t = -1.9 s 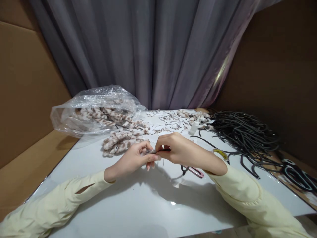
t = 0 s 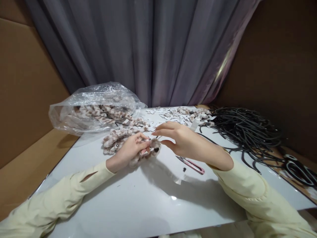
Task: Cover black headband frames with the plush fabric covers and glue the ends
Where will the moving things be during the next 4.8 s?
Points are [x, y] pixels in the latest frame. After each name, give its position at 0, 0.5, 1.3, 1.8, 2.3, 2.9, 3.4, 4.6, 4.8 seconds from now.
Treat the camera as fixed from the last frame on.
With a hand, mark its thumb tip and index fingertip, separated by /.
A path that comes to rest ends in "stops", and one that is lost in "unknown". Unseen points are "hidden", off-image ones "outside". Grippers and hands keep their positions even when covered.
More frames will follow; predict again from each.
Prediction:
brown and white plush loop: [148, 151] [141, 157] [141, 155] [146, 153] [148, 151] [157, 162] [162, 166] [141, 156] [141, 153]
black strip with tape: [153, 140] [153, 145] [150, 143] [152, 142] [154, 147] [163, 149] [170, 161] [150, 142] [149, 140]
left hand: [152, 143]/[148, 143] [151, 143]/[145, 142] [146, 139]/[145, 138] [147, 143]/[150, 142] [146, 147]/[148, 149] [154, 159]/[158, 160] [156, 165]/[161, 163] [146, 141]/[143, 139] [146, 138]/[142, 137]
right hand: [162, 141]/[153, 141] [149, 151]/[152, 155] [149, 148]/[154, 152] [153, 143]/[154, 147] [161, 148]/[160, 154] [170, 143]/[166, 149] [165, 147]/[160, 155] [154, 144]/[152, 142] [153, 139]/[151, 138]

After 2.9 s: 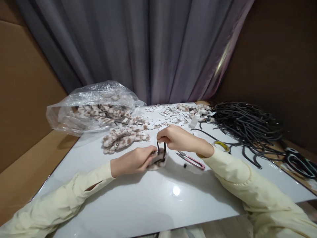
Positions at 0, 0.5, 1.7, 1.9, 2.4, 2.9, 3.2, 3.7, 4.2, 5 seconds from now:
brown and white plush loop: [157, 160] [162, 163] [141, 155] [141, 152] [152, 134] [152, 135] [149, 136] [151, 143] [151, 161] [147, 152]
black strip with tape: [162, 147] [170, 158] [149, 141] [148, 139] [151, 132] [149, 138] [146, 145] [156, 159] [154, 147] [160, 148]
left hand: [154, 157]/[158, 158] [156, 163]/[161, 161] [146, 139]/[142, 138] [145, 137]/[141, 136] [147, 139]/[148, 133] [142, 143]/[150, 140] [139, 141]/[146, 140] [146, 145]/[147, 149] [150, 150]/[153, 151] [149, 141]/[151, 140]
right hand: [169, 141]/[166, 147] [165, 145]/[159, 153] [153, 142]/[151, 140] [153, 137]/[151, 137] [150, 136]/[151, 144] [151, 139]/[152, 148] [148, 143]/[156, 153] [164, 153]/[159, 155] [164, 142]/[157, 146] [158, 131]/[152, 129]

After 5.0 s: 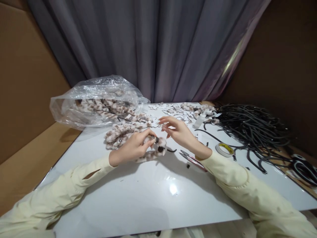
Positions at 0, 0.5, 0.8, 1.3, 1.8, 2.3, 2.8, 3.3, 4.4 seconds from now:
brown and white plush loop: [153, 151] [145, 148] [145, 151] [150, 150] [154, 153] [156, 156] [147, 148] [147, 143] [151, 137]
black strip with tape: [166, 147] [152, 137] [153, 137] [154, 140] [158, 140] [159, 138] [154, 136] [154, 133] [159, 147]
left hand: [155, 140]/[157, 138] [151, 134]/[149, 137] [153, 135]/[153, 135] [150, 139]/[154, 138] [156, 142]/[157, 142] [159, 143]/[160, 139] [152, 132]/[149, 137] [154, 129]/[150, 139] [152, 137]/[155, 137]
right hand: [164, 129]/[158, 127] [153, 146]/[147, 138] [154, 141]/[156, 149] [166, 145]/[158, 145] [169, 137]/[158, 141] [160, 141]/[154, 147] [165, 141]/[156, 143] [152, 136]/[152, 143] [157, 142]/[160, 148]

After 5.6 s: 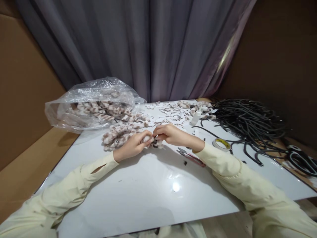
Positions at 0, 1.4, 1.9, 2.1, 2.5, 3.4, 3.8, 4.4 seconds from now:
brown and white plush loop: [154, 141] [141, 146] [143, 138] [143, 138] [144, 135] [150, 143] [153, 149] [152, 150]
black strip with tape: [155, 139] [149, 135] [150, 134] [150, 134] [148, 137] [154, 135] [153, 135] [151, 137]
left hand: [152, 140]/[153, 140] [149, 132]/[146, 140] [148, 130]/[145, 135] [148, 129]/[145, 135] [145, 133]/[146, 134] [148, 138]/[148, 139] [151, 139]/[152, 142] [151, 137]/[149, 141]
right hand: [160, 137]/[153, 142] [150, 140]/[153, 147] [147, 136]/[148, 145] [147, 134]/[151, 149] [149, 135]/[151, 149] [163, 138]/[157, 141] [154, 137]/[152, 139] [152, 141]/[148, 134]

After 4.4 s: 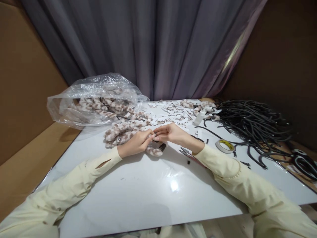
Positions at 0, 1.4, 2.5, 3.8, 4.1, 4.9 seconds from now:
brown and white plush loop: [155, 149] [157, 151] [158, 152] [160, 153] [160, 154] [157, 144]
black strip with tape: [155, 136] [158, 143] [158, 146] [160, 144] [160, 150] [157, 140]
left hand: [154, 136]/[153, 140] [155, 144]/[149, 151] [154, 148]/[151, 154] [155, 153]/[154, 156] [156, 153]/[154, 156] [152, 142]/[148, 148]
right hand: [155, 139]/[151, 133] [158, 146]/[153, 137] [158, 145]/[155, 141] [157, 144]/[155, 143] [160, 146]/[153, 149] [161, 145]/[161, 139]

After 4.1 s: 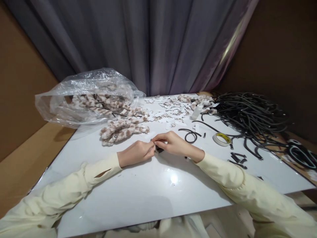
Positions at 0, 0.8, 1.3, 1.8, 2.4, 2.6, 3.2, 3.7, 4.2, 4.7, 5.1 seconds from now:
brown and white plush loop: [158, 150] [154, 140] [157, 146] [158, 150] [160, 154] [160, 152] [158, 145] [161, 145] [161, 144] [152, 148] [149, 151]
black strip with tape: [157, 146] [154, 136] [158, 137] [154, 139] [160, 148] [158, 144] [159, 138] [161, 139] [160, 138] [158, 139] [157, 140]
left hand: [153, 149]/[151, 152] [149, 138]/[145, 145] [152, 146]/[149, 151] [153, 149]/[151, 153] [155, 151]/[152, 155] [156, 150]/[154, 151] [160, 139]/[160, 136] [154, 147]/[163, 139] [155, 146]/[161, 141] [156, 140]/[155, 143] [156, 142]/[152, 145]
right hand: [157, 142]/[150, 145] [157, 141]/[158, 135] [159, 137]/[156, 136] [157, 144]/[152, 144] [160, 153]/[158, 157] [160, 150]/[157, 152] [164, 143]/[157, 142] [160, 141]/[158, 145] [161, 141]/[159, 138] [160, 141]/[158, 142] [160, 143]/[157, 144]

